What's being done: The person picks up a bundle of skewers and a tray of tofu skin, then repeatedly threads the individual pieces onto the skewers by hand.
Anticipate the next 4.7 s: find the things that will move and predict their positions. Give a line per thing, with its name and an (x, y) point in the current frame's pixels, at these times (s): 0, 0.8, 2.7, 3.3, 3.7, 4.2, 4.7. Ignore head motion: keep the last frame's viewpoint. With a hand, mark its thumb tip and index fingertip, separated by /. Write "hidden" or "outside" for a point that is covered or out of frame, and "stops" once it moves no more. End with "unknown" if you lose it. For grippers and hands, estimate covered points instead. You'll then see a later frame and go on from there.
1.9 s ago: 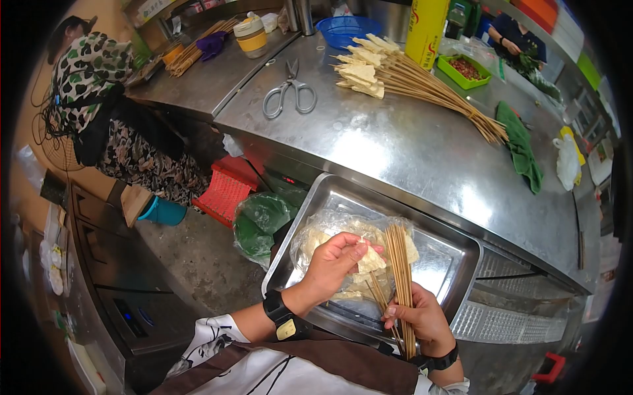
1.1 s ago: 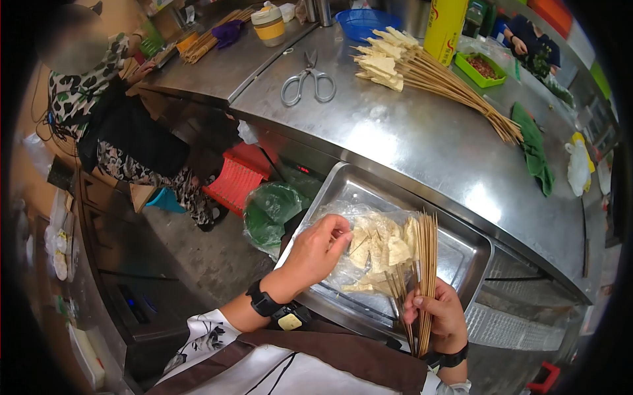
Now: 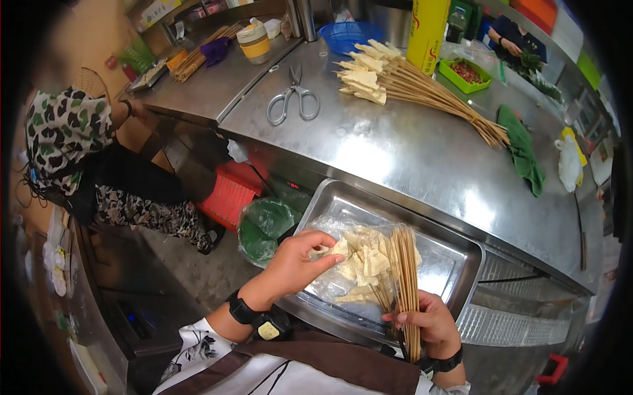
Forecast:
triangular tofu skin piece: (339, 249) (358, 241) (376, 271) (379, 277) (390, 270) stops
left hand: (335, 258)/(333, 250) (351, 234)/(360, 231) (371, 261)/(379, 256) (376, 267)/(383, 262) (342, 255)/(343, 247) (337, 273)/(335, 259) (339, 269)/(338, 258)

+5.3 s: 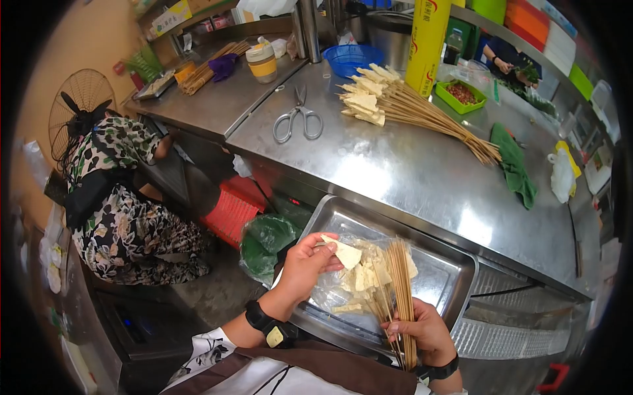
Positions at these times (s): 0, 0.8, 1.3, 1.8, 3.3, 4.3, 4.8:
long triangular tofu skin piece: (345, 254) (351, 247) (360, 257) (362, 261) (371, 271) (381, 294) (382, 289)
left hand: (334, 247)/(338, 239) (349, 240)/(347, 225) (359, 257)/(361, 243) (355, 247)/(366, 246) (359, 252)/(373, 249) (371, 272)/(381, 272) (380, 288)/(386, 277)

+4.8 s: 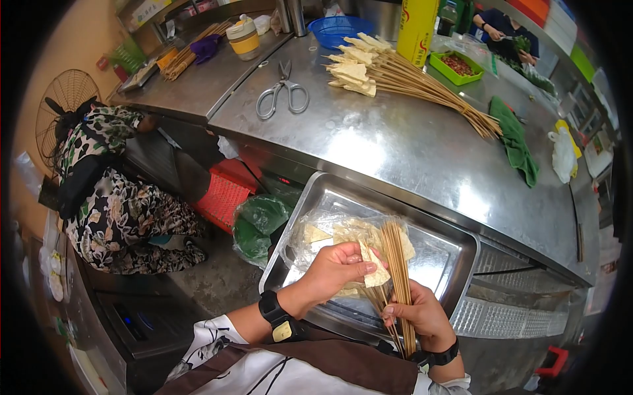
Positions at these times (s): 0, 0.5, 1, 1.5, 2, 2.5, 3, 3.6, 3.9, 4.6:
long triangular tofu skin piece: (374, 268) (367, 255) (357, 233) (351, 226) (352, 232) (354, 238) (353, 241) (357, 249) (360, 254) (366, 263)
left hand: (371, 266)/(379, 255) (371, 273)/(379, 254) (363, 249)/(366, 229) (343, 218)/(355, 208) (348, 225)/(356, 219) (350, 231)/(360, 227) (343, 221)/(357, 228) (350, 232)/(366, 234) (352, 237)/(367, 239) (360, 246)/(373, 250)
right hand: (387, 307)/(386, 293) (380, 300)/(379, 281) (381, 303)/(386, 292) (382, 304)/(389, 296) (382, 303)/(388, 294) (381, 305)/(385, 294) (381, 305)/(384, 293) (380, 305)/(383, 293) (380, 305)/(382, 292) (381, 304)/(381, 288)

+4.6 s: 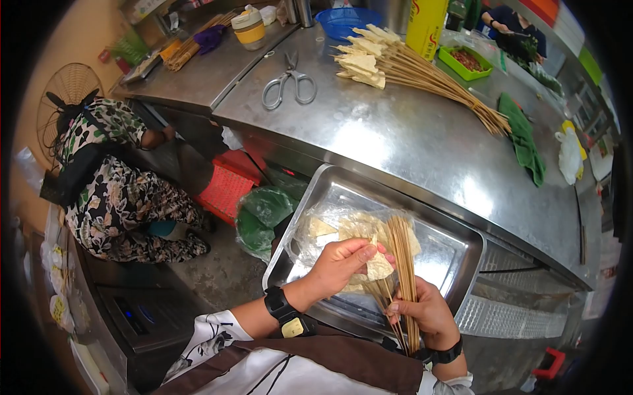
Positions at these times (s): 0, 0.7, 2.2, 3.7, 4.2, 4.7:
triangular tofu skin piece: hidden hidden (347, 222) (365, 240) (366, 239) (366, 247)
left hand: (372, 248)/(385, 251) (331, 248)/(332, 229) (341, 217)/(346, 201) (358, 228)/(373, 221) (357, 223)/(370, 222) (357, 231)/(372, 232)
right hand: (392, 305)/(392, 289) (406, 304)/(404, 292) (388, 312)/(392, 303) (387, 310)/(393, 300) stops

